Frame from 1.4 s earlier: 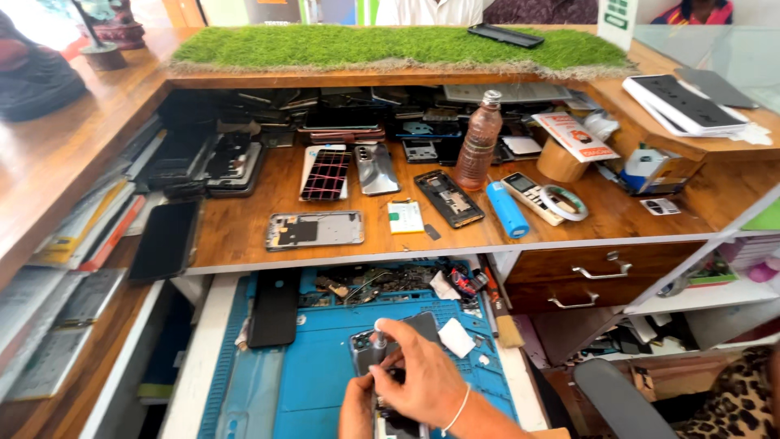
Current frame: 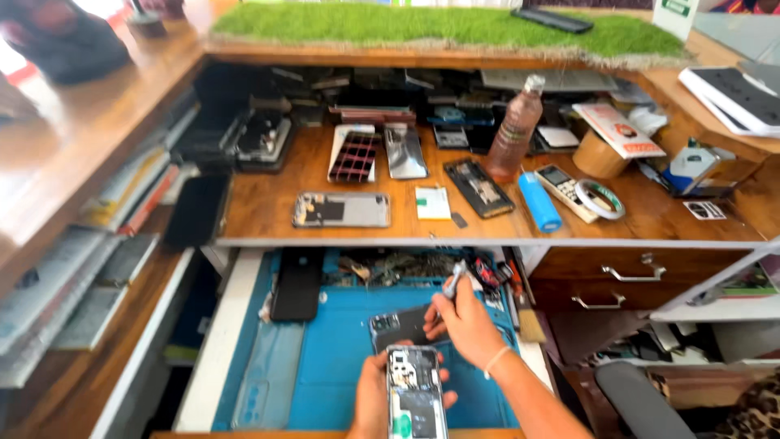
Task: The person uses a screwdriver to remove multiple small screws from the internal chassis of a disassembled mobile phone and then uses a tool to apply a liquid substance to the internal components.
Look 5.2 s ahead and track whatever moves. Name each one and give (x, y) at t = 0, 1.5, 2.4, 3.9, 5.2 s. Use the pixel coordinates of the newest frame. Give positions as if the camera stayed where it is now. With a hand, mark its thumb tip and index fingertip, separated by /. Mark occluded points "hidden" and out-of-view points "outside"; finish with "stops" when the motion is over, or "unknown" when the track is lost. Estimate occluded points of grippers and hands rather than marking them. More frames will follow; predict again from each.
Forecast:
opened phone with exposed internals: (416, 400) (408, 381) (402, 385) (395, 381) (409, 388)
small silver precision screwdriver: (452, 284) (406, 349) (396, 343) (393, 345) (451, 300)
left hand: (389, 353)/(416, 343) (392, 342)/(410, 336) (379, 346)/(400, 332) (377, 349)/(390, 332) (363, 355)/(395, 341)
right hand: (437, 301)/(440, 293) (400, 360)/(403, 338) (407, 354)/(393, 326) (400, 357)/(389, 331) (434, 311)/(438, 305)

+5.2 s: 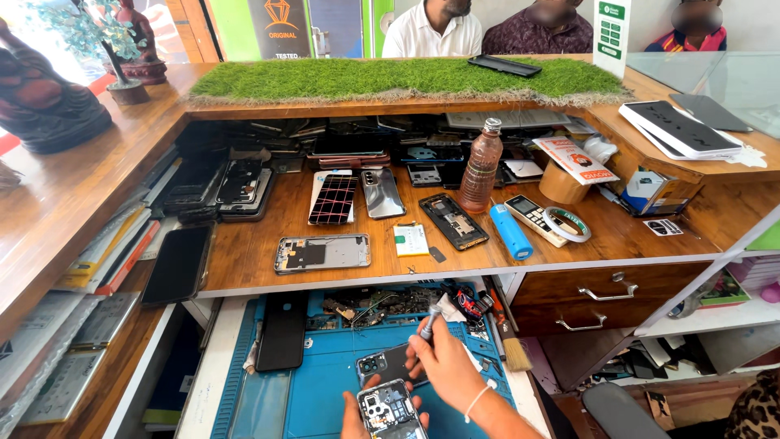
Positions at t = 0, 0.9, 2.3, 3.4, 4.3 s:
opened phone with exposed internals: (395, 424) outside (383, 429) (373, 419) (381, 417)
small silver precision screwdriver: (425, 329) (400, 368) (394, 409) hidden hidden
left hand: (346, 395)/(378, 376) (355, 389)/(395, 374) (355, 385)/(385, 377) (362, 383)/(392, 376) (360, 382)/(392, 374)
right hand: (410, 341)/(413, 335) (391, 388)/(410, 333) (380, 422)/(384, 390) (390, 412)/(382, 386) (395, 407)/(391, 378)

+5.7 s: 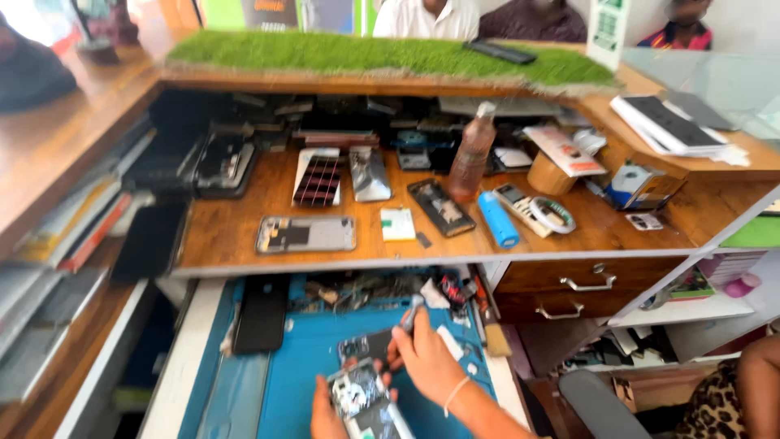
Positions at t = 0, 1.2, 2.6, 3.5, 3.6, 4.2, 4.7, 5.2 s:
small silver precision screwdriver: (409, 317) (379, 366) (404, 324) (377, 343) (378, 344) (368, 359) (361, 362) (361, 364)
left hand: (320, 378)/(356, 359) (331, 365)/(366, 350) stops
right hand: (400, 333)/(403, 326) (382, 374)/(378, 345) (394, 333)/(391, 320) (369, 363)/(384, 309) (370, 364)/(385, 310) (371, 381)/(369, 342) (366, 367)/(355, 342) (374, 367)/(363, 335)

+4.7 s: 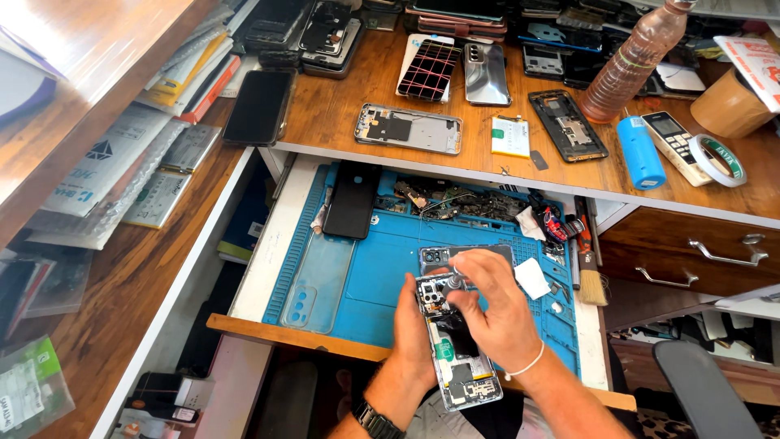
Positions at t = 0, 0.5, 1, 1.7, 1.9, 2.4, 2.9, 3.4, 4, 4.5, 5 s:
small silver precision screwdriver: (455, 280) (453, 282) (495, 254) (488, 263) (470, 284) (460, 292) (455, 295) (473, 278) (481, 264) (475, 287) (469, 305)
right hand: (458, 287)/(455, 258) (464, 289)/(464, 253) (481, 264)/(485, 242) (484, 260)/(480, 259) (454, 299)/(455, 289) (447, 313)/(451, 305) (449, 306)/(452, 295) (459, 293)/(460, 287) (474, 271)/(478, 264) (465, 301)/(461, 295) (454, 314)/(448, 304)

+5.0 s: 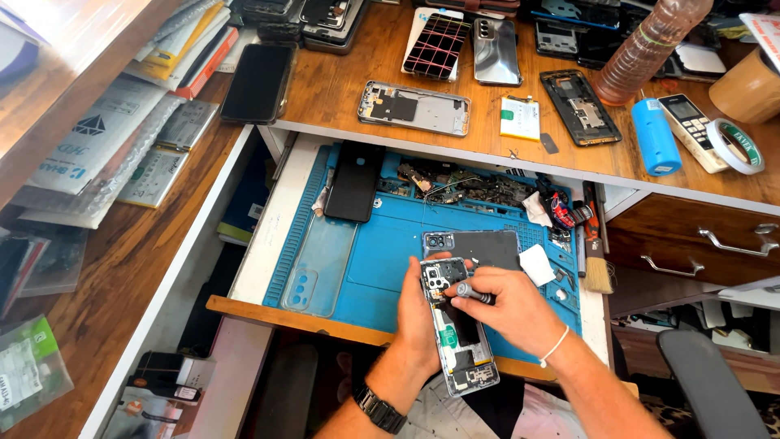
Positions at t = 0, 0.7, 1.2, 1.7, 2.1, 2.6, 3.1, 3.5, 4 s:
small silver precision screwdriver: (473, 294) (474, 286) (519, 253) (513, 263) (501, 277) (493, 274) (492, 270) (496, 268) (506, 230)
left hand: (412, 260)/(448, 257) (423, 261)/(462, 262) (422, 259)/(464, 259) (418, 262)/(460, 258) (419, 261)/(459, 256) (415, 262)/(455, 256) (414, 261)/(454, 255) (413, 262)/(453, 256) (409, 266)/(446, 259)
right hand: (458, 304)/(452, 293) (459, 303)/(459, 300) (511, 262)/(521, 236) (502, 277)/(536, 233) (489, 294)/(515, 260) (494, 285)/(507, 255) (503, 279)/(510, 247) (487, 291)/(513, 243) (496, 234)/(498, 233)

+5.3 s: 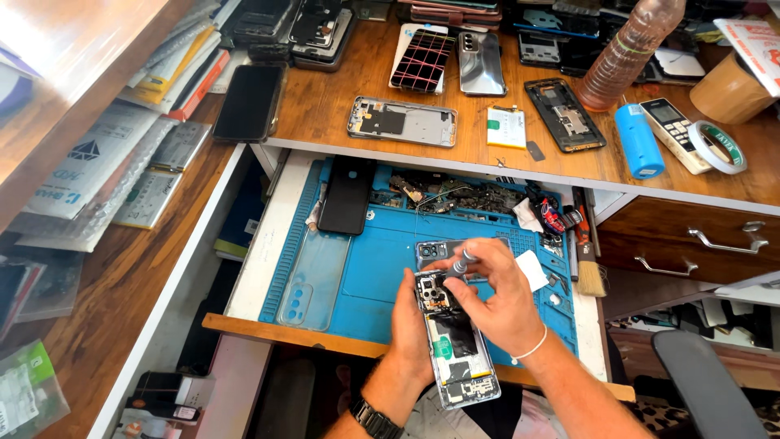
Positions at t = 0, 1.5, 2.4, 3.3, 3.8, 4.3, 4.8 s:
opened phone with exposed internals: (457, 339) (458, 339) (433, 304) (428, 304) (428, 300) (428, 298) (426, 309)
small silver precision screwdriver: (459, 266) (507, 265) (487, 275) (478, 278) stops
left hand: (407, 271)/(449, 263) (412, 274)/(453, 269) (393, 269)/(435, 264) (388, 272)/(427, 265) (387, 272)/(425, 263) (389, 267)/(430, 257) (389, 273)/(427, 267)
right hand: (454, 283)/(471, 242) (490, 279)/(528, 240) (479, 294)/(471, 266) (481, 288)/(484, 259) (484, 284)/(487, 253) (477, 288)/(490, 250) (472, 298)/(491, 253)

